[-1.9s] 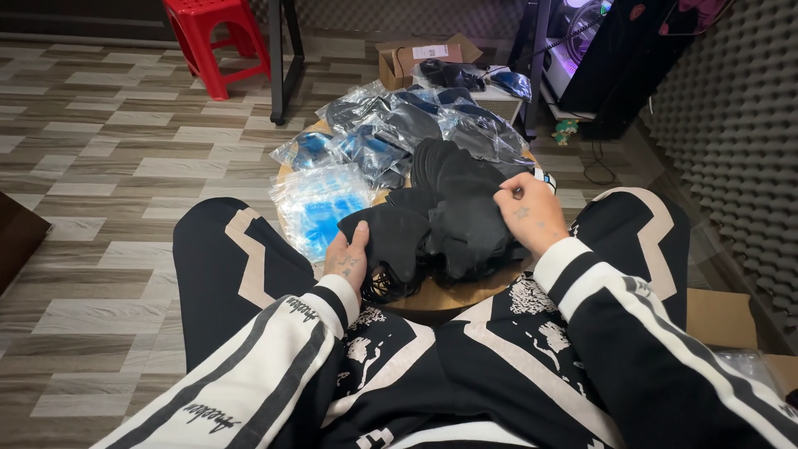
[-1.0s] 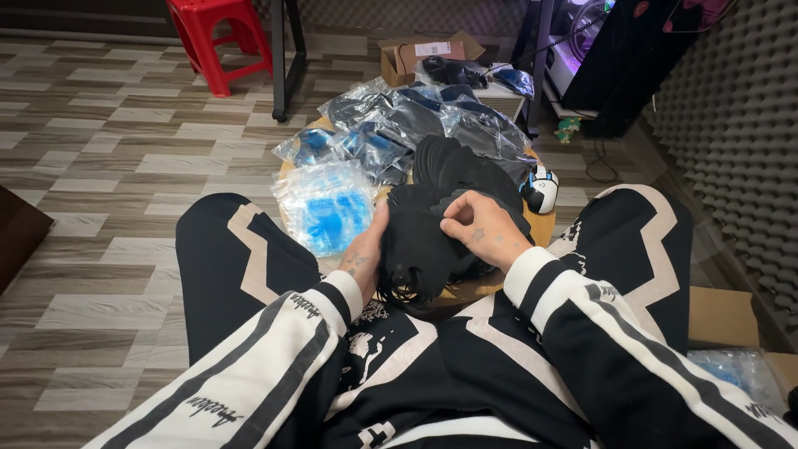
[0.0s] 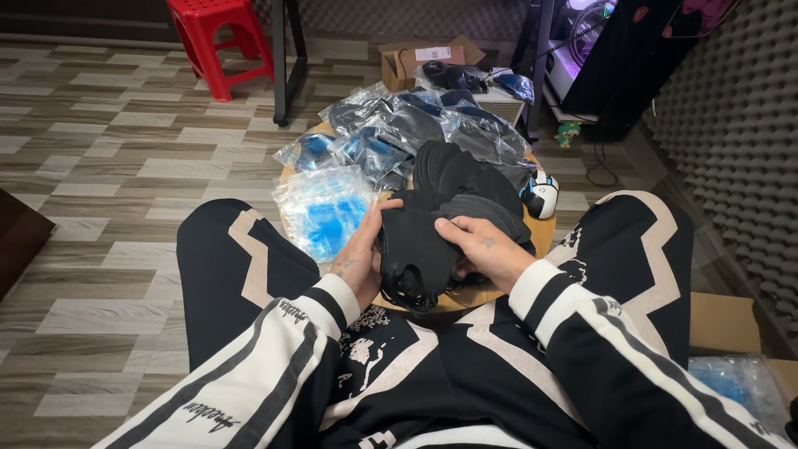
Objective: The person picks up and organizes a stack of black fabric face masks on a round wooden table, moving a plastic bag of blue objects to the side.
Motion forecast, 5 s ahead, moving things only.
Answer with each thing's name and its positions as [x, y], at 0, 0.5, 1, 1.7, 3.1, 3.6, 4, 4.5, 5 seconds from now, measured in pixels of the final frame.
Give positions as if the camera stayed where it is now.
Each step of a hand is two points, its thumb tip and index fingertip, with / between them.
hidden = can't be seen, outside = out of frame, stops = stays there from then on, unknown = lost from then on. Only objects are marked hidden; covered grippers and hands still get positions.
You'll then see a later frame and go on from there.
black fabric mask: hidden hidden [466, 235] [474, 229] [416, 247] [415, 245] [416, 250] hidden hidden
left hand: [374, 201]/[402, 199] [388, 229]/[384, 239] [387, 226]/[373, 239] [387, 226]/[370, 238] [389, 208]/[386, 227] [368, 199]/[396, 197] [390, 210]/[401, 220] [383, 228]/[368, 239] [391, 224]/[371, 236]
right hand: [436, 221]/[435, 240] [442, 225]/[446, 239] [475, 249]/[489, 221] [496, 219]/[500, 210] [441, 224]/[446, 218] [436, 223]/[432, 243] [436, 224]/[437, 240] [464, 257]/[469, 247] [479, 244]/[481, 230]

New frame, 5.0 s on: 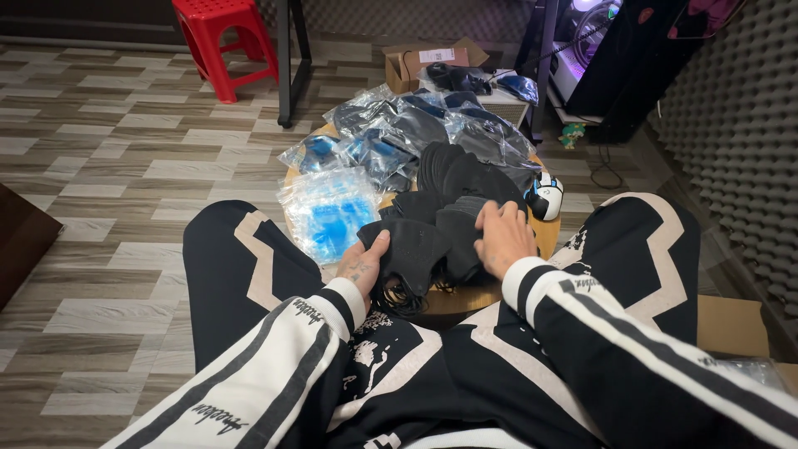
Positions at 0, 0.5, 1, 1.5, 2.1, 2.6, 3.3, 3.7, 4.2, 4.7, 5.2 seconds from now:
stack of black fabric masks: [407, 256] [406, 254] [399, 251] [409, 258] [416, 253] [441, 237] [471, 233] [469, 235] [467, 236] [468, 212] [482, 178]
black fabric mask: [466, 232] [477, 215] [461, 246] [416, 246] [416, 249] hidden hidden hidden hidden hidden hidden
clear plastic bag: hidden hidden hidden hidden hidden hidden [331, 207] [331, 207] [333, 207] [356, 182] [398, 204]
left hand: [394, 224]/[374, 236] [390, 222]/[372, 234] [388, 221]/[373, 229] [402, 218]/[396, 225] [398, 210]/[395, 222] [408, 224]/[400, 222] [342, 225]/[319, 217] [317, 225]/[299, 206] [327, 202]/[319, 200] [359, 162]/[352, 165] [405, 189]/[398, 185]
right hand: [481, 244]/[483, 230] [503, 207]/[503, 199] [475, 210]/[469, 212] [443, 229]/[446, 225] [443, 232]/[445, 238] [441, 228]/[451, 223] [478, 219]/[482, 224] [476, 222]/[477, 225] [474, 225]/[475, 224] [475, 207]/[478, 201] [498, 181]/[500, 172]

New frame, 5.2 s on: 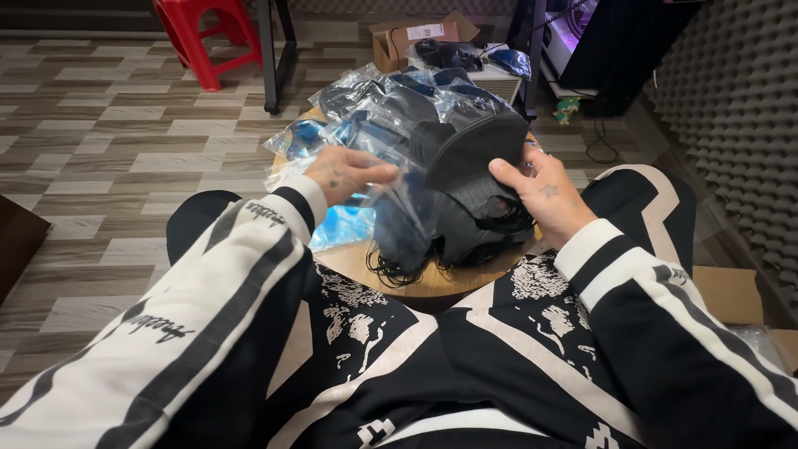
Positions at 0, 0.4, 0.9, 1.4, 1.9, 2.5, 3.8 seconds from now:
stack of black fabric masks: [476, 160] [480, 157] [472, 164] [460, 172] [450, 193] [445, 185] [434, 163]
clear plastic bag: [389, 190] [405, 210] [414, 219] [423, 209] [428, 205] [433, 180] [432, 150]
left hand: [396, 173]/[389, 169] [418, 195]/[408, 195] [426, 209]/[421, 197] [443, 190]/[425, 178] [453, 190]/[452, 158] [433, 178]/[414, 168] [416, 146]/[398, 161]
right hand: [493, 162]/[495, 153] [492, 157]/[494, 144] [484, 168]/[479, 152] [470, 186]/[483, 154] [457, 206]/[450, 193] [467, 188]/[471, 181] [453, 197]/[459, 197]

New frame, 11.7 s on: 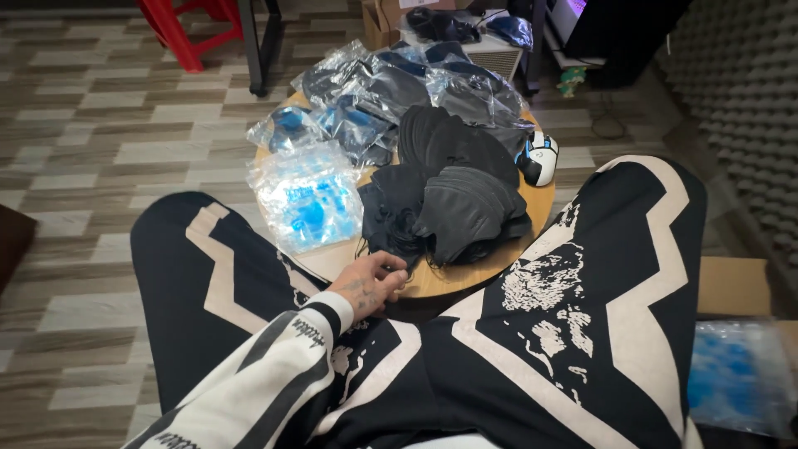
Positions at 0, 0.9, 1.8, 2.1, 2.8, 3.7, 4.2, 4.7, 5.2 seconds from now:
thick stack of black fabric masks: hidden [625, 132] [478, 201] stops
bundle of clear bags with blue print: [736, 372] [736, 372] [736, 372] [736, 372] [736, 372] [724, 366] [719, 364] [617, 285] [442, 149]
left hand: [403, 275]/[401, 268] [403, 262]/[406, 259] [404, 269]/[401, 265] [402, 267]/[401, 264] [391, 272]/[389, 269] [390, 273]/[387, 271] [396, 274]/[391, 270] [381, 218]/[381, 215] [456, 116]/[449, 105]

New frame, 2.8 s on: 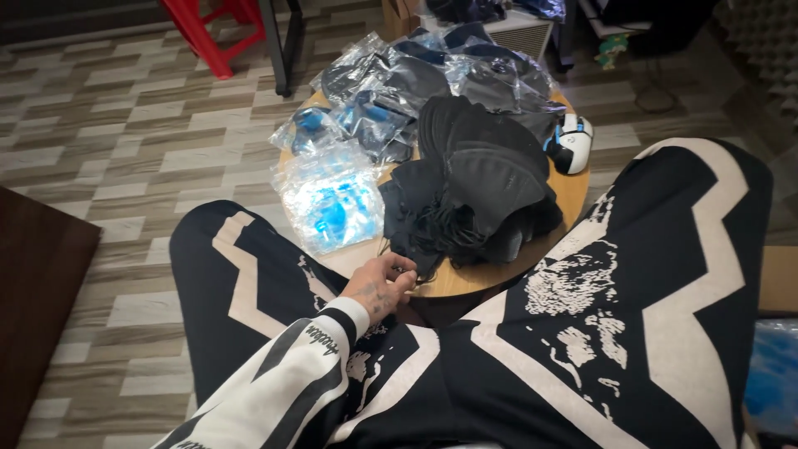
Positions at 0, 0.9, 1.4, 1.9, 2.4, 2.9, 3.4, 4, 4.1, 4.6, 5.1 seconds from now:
bundle of clear bags with blue print: [773, 380] [785, 392] [790, 397] [663, 309] [459, 167] [386, 171] [383, 190] [375, 197] [373, 201] [360, 211] [360, 211]
left hand: [412, 275]/[411, 270] [411, 276]/[409, 273] [417, 277]/[412, 272] [399, 222]/[400, 217] [474, 122]/[469, 103] [378, 157]/[355, 164] [372, 173]/[344, 179] [359, 202]/[334, 192] [361, 194]/[312, 181] [432, 233]/[415, 201] [431, 240]/[434, 225]
right hand: [744, 65]/[743, 56] [688, 170]/[693, 166] [705, 186]/[714, 184] unknown

